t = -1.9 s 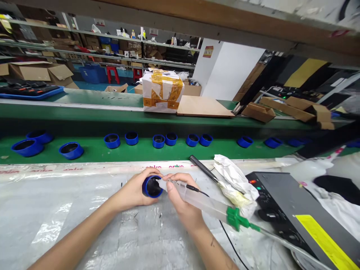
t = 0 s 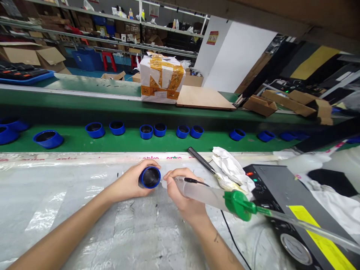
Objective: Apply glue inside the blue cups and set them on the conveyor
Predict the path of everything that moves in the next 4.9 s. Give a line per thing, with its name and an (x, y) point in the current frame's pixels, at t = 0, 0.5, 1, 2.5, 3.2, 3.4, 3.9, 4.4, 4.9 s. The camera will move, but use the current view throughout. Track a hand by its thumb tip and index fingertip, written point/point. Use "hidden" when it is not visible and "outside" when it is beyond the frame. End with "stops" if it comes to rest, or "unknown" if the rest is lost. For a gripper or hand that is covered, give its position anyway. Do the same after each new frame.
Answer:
glue syringe with green cap: (205, 194) (202, 193) (199, 192) (204, 193) (228, 195) (222, 193) (215, 193) (209, 194) (203, 193)
blue cup: (150, 177) (150, 177) (149, 178) (149, 179) (57, 135) (41, 137) stops
blue cup: (117, 127) (117, 127) (117, 127) (117, 127) (117, 127) (117, 127) (116, 141) (145, 174) (144, 182)
left hand: (152, 186)/(159, 168) (155, 187)/(160, 168) (151, 189)/(160, 169) (154, 188)/(161, 168) (78, 136)/(65, 129) (95, 138)/(95, 132) (123, 151)/(121, 153) (150, 186)/(154, 164) (154, 194)/(158, 175)
right hand: (167, 178)/(167, 180) (163, 181)/(164, 184) (159, 182)/(160, 183) (165, 171)/(167, 170) (186, 165)/(187, 165) (182, 167)/(183, 167) (179, 168)/(180, 168) (171, 171)/(171, 169) (164, 174)/(167, 171)

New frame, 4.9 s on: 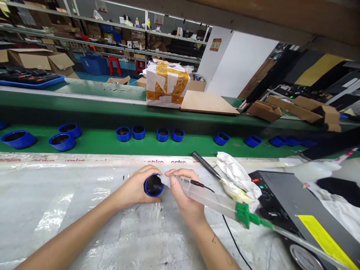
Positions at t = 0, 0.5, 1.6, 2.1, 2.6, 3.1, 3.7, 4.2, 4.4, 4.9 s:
glue syringe with green cap: (209, 199) (212, 200) (212, 202) (209, 204) (207, 205) (204, 206) (203, 206) (205, 206) (207, 206) (211, 201)
right hand: (170, 178)/(173, 176) (173, 179)/(175, 178) (172, 186)/(171, 188) (168, 190)/(168, 193) (163, 193)/(163, 195) (159, 194)/(160, 194) (159, 189)/(159, 190) (161, 185)/(163, 183) (163, 184)/(165, 181) (171, 177)/(171, 177)

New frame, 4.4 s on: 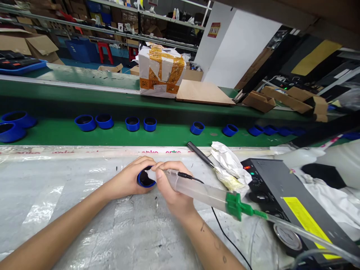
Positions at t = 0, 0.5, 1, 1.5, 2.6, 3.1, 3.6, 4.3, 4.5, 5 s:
glue syringe with green cap: (200, 192) (204, 187) (219, 188) (213, 185) (205, 185) (202, 188) (204, 189) (203, 199) (204, 197) (197, 195)
blue cup: (146, 177) (147, 177) (114, 140) (16, 130) stops
blue cup: (85, 122) (85, 122) (85, 122) (85, 122) (143, 169) (146, 172) stops
left hand: (152, 184)/(159, 172) (151, 184)/(159, 168) (129, 152)/(122, 130) (75, 128)/(66, 119) (147, 178)/(152, 164) (149, 179)/(153, 165) (148, 179)/(154, 166) (148, 180)/(153, 167) stops
right hand: (156, 172)/(158, 170) (164, 166)/(165, 166) (178, 166)/(179, 164) (175, 166)/(174, 166) (168, 164)/(169, 163) (163, 166)/(164, 164) (166, 167)/(166, 166) (164, 176)/(163, 179) (163, 176)/(162, 179) (158, 180)/(156, 183)

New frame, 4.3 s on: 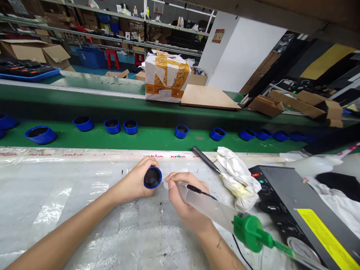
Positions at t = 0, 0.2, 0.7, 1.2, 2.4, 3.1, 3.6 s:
glue syringe with green cap: (211, 207) (211, 205) (205, 203) (202, 202) (201, 202) (209, 197) (217, 198)
blue cup: (152, 177) (152, 177) (152, 177) (152, 178) (152, 178) (152, 179) (146, 171)
left hand: (153, 185)/(159, 172) (153, 185)/(159, 171) (153, 187)/(159, 171) (154, 187)/(159, 172) (156, 186)/(160, 173) (153, 186)/(160, 172) (149, 176)/(152, 162)
right hand: (170, 182)/(169, 185) (169, 182)/(168, 185) (164, 185)/(162, 188) (159, 185)/(158, 187) (157, 180)/(158, 178) (168, 173)/(170, 170) (177, 171)/(178, 167)

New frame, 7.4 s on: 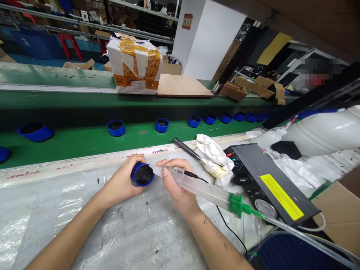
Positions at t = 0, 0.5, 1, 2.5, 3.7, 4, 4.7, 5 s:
glue syringe with green cap: (204, 189) (204, 187) (202, 187) (193, 184) (200, 183) (205, 181) (197, 164) (191, 161)
blue cup: (143, 174) (144, 175) (143, 175) (139, 179) (144, 178) (144, 178) (16, 143) (5, 144)
left hand: (146, 181)/(146, 163) (144, 181)/(145, 163) (145, 182)/(145, 163) (142, 186)/(147, 167) (142, 185)/(148, 165) (140, 184)/(148, 165) (51, 141)/(23, 136) (80, 137)/(77, 132)
right hand: (162, 169)/(166, 167) (163, 168)/(165, 167) (162, 170)/(161, 172) (151, 178)/(151, 179) (157, 168)/(160, 167) (162, 165)/(165, 165) (162, 153)/(165, 154) (162, 153)/(163, 153)

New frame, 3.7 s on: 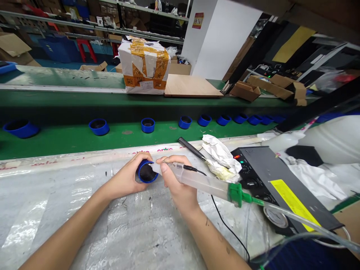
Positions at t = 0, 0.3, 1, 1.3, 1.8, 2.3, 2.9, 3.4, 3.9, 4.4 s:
glue syringe with green cap: (202, 182) (208, 180) (201, 163) (195, 161) (203, 166) (206, 175) (206, 173) (205, 177) (203, 176) (200, 175)
blue cup: (147, 172) (147, 172) (39, 135) (33, 135) stops
blue cup: (98, 126) (98, 126) (98, 126) (98, 126) (143, 164) (148, 169) stops
left hand: (146, 181)/(153, 163) (145, 180)/(153, 162) (68, 135)/(45, 130) (92, 133)/(89, 128) (148, 171)/(146, 153) (155, 176)/(151, 155) (154, 175)/(151, 156) (153, 174)/(151, 156) (154, 175)/(152, 157) (151, 178)/(154, 160)
right hand: (161, 164)/(164, 164) (166, 162)/(169, 162) (166, 151)/(170, 152) (167, 151)/(168, 151) (172, 154)/(173, 155) (167, 159)/(169, 157) (168, 158)/(169, 158) (166, 163)/(167, 164) (163, 169)/(164, 170) (158, 170)/(158, 171)

